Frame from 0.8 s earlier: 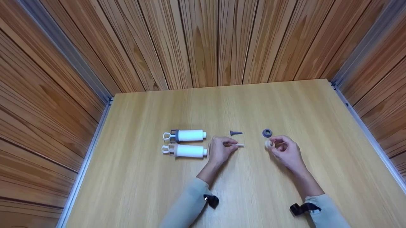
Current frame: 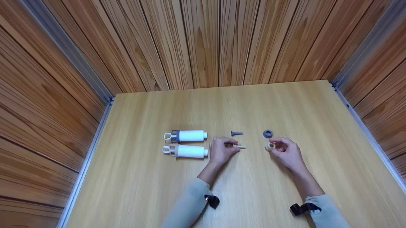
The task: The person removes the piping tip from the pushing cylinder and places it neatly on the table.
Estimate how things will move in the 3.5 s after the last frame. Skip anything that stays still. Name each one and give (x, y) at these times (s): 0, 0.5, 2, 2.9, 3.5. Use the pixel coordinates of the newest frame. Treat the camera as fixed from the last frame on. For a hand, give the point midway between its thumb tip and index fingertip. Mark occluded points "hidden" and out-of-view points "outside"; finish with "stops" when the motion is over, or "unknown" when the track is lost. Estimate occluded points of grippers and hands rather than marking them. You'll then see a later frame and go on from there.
left hand: (242, 146) (241, 146) (242, 142) (213, 140) (185, 124)
right hand: (272, 145) (272, 146) (272, 142) (283, 140) (295, 120)

